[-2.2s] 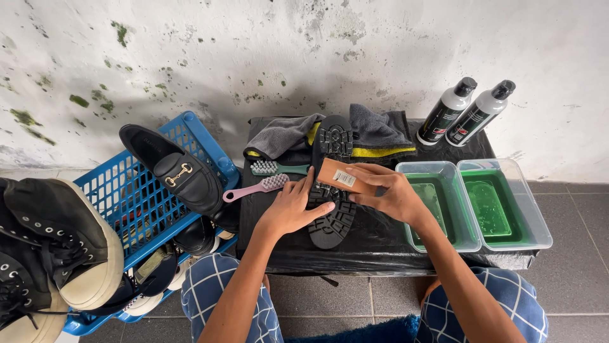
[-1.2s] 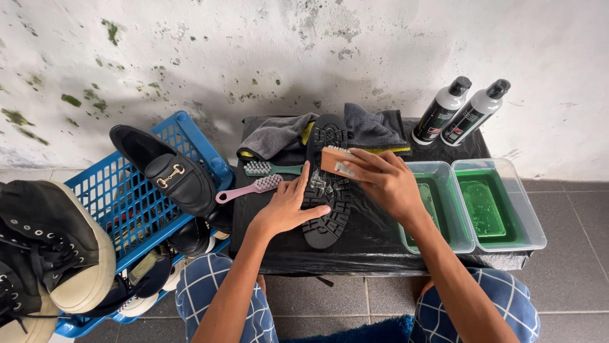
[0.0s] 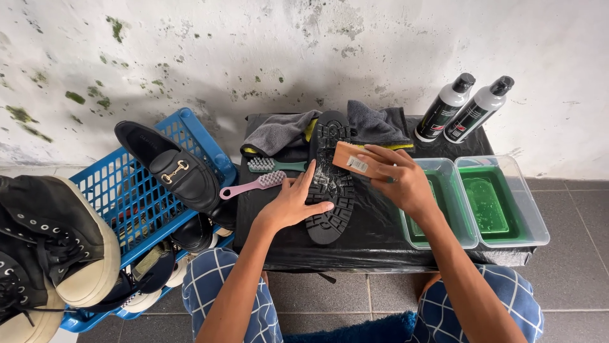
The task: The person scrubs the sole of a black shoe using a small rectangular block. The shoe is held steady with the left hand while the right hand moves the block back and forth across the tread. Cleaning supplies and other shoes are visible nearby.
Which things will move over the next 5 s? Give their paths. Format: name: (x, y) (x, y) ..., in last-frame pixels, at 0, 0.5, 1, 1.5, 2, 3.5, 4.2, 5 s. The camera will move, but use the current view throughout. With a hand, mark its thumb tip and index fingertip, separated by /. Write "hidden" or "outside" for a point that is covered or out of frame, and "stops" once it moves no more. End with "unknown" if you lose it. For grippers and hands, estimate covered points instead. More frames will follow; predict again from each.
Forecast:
wooden block scrub brush: (361, 162) (364, 168) (367, 167) (357, 174) (362, 179) (344, 175) (349, 165) (343, 170)
right hand: (367, 176)/(361, 163) (371, 190)/(366, 159) (372, 188)/(368, 157) (363, 194)/(357, 167) (370, 197)/(362, 171) (347, 194)/(344, 164) (350, 186)/(349, 157) (344, 189)/(343, 158)

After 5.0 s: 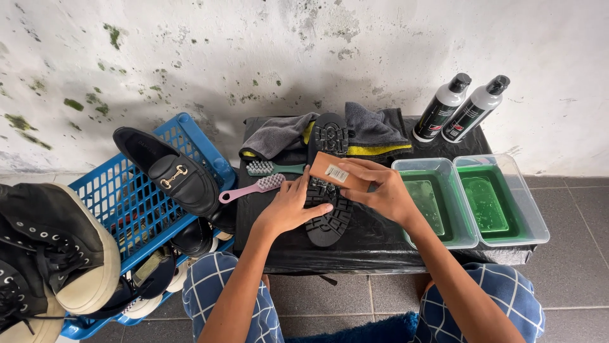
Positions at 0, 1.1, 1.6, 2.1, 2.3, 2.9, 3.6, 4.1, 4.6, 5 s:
wooden block scrub brush: (340, 173) (345, 161) (358, 159) (354, 161) (357, 165) (363, 168) (340, 166) (342, 166) (345, 160) (338, 170)
right hand: (341, 192)/(339, 161) (348, 176)/(345, 166) (366, 170)/(359, 162) (362, 173)/(355, 164) (361, 179)/(355, 166) (368, 186)/(362, 167) (345, 182)/(339, 163) (348, 182)/(343, 165) (346, 180)/(343, 152) (342, 187)/(338, 160)

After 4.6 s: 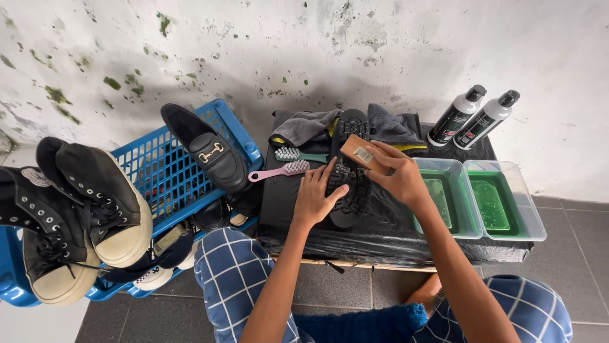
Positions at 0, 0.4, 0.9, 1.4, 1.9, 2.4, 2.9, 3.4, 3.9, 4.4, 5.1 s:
wooden block scrub brush: (366, 155) (359, 163) (362, 164) (368, 154) (363, 160) (372, 156) (374, 157) (371, 161) (379, 159) (383, 152) (382, 158)
right hand: (365, 173)/(365, 147) (361, 179)/(359, 154) (363, 181)/(362, 155) (369, 174)/(367, 146) (367, 179)/(364, 150) (377, 173)/(373, 145) (376, 174)/(372, 149) (372, 175)/(367, 157) (381, 173)/(374, 155) (388, 162)/(376, 145) (385, 170)/(379, 163)

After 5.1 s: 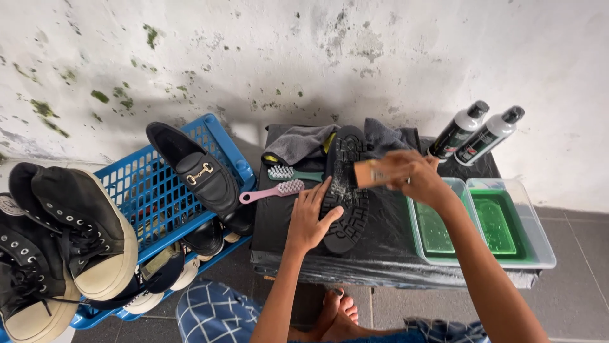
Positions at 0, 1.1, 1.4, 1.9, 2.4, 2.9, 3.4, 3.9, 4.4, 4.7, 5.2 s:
wooden block scrub brush: (382, 172) (363, 169) (363, 173) (356, 168) (359, 168) (363, 183) (368, 172) (365, 183) (365, 174) (360, 178) (357, 180)
right hand: (386, 185)/(378, 177) (366, 181)/(356, 164) (364, 189)/(354, 168) (363, 178)/(348, 168) (368, 177)/(352, 169) (364, 197)/(358, 182) (371, 189)/(361, 175) (368, 199)/(358, 181) (368, 188)/(358, 174) (365, 193)/(356, 187) (361, 195)/(352, 187)

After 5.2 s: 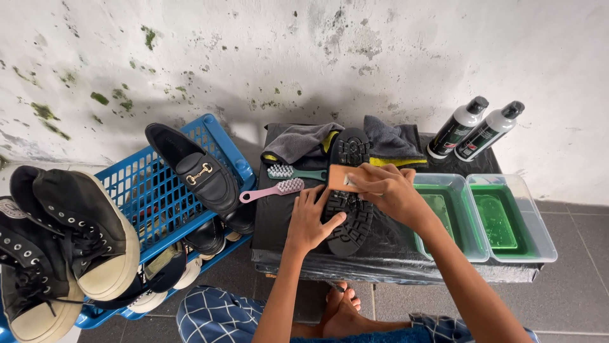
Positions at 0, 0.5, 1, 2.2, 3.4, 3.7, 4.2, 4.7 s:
wooden block scrub brush: (355, 180) (358, 170) (361, 171) (374, 172) (354, 182) (360, 177) (356, 181) (367, 179)
right hand: (359, 194)/(351, 187) (366, 177)/(355, 174) (370, 183)/(356, 173) (378, 186)/(364, 165) (351, 196)/(341, 185) (356, 192)/(348, 182) (350, 192)/(341, 179) (364, 194)/(354, 178)

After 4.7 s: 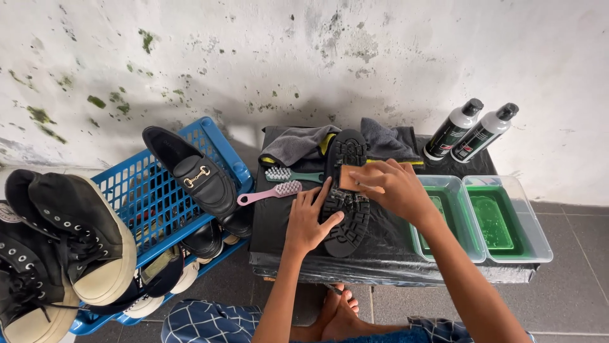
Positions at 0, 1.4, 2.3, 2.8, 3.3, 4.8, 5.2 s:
right hand: (363, 195)/(353, 178) (349, 190)/(342, 171) (350, 193)/(342, 178) (354, 187)/(347, 178) (356, 182)/(349, 178) (357, 180)/(346, 175) (364, 193)/(357, 181)

